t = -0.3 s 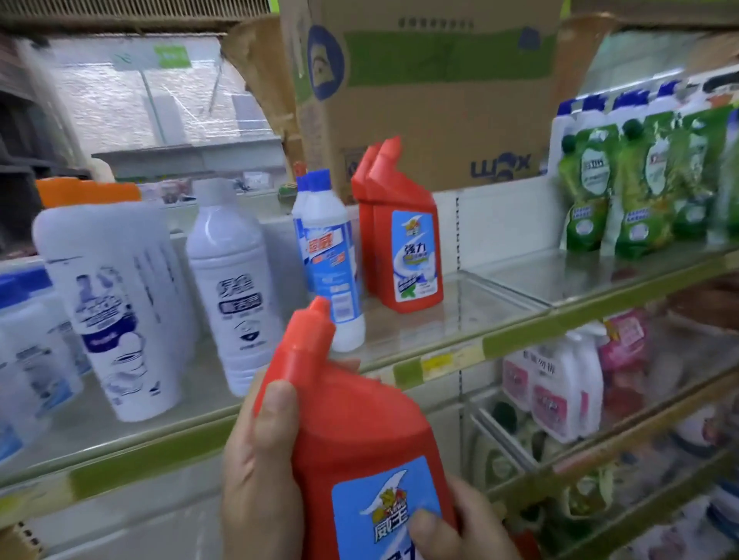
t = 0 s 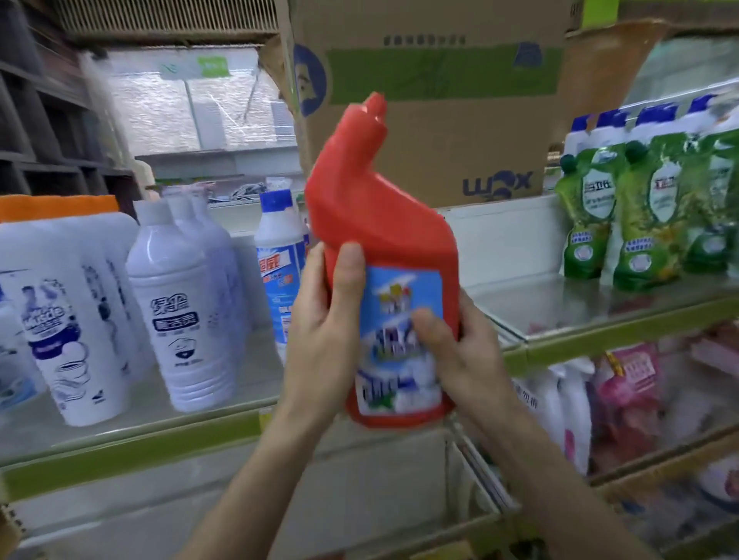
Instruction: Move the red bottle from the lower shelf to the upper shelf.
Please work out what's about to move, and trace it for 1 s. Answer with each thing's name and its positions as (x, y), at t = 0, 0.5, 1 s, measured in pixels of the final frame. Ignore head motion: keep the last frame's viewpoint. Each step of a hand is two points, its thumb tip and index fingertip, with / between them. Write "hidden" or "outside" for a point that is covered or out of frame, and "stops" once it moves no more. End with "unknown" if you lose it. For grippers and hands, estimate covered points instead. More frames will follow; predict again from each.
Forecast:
red toilet cleaner bottle with blue label: (387, 275) (385, 259) (383, 258)
left hand: (354, 242)/(372, 240) (362, 229)/(364, 230) (358, 238)/(365, 240)
right hand: (404, 308)/(407, 291) (398, 268)/(396, 256) (399, 269)/(395, 255)

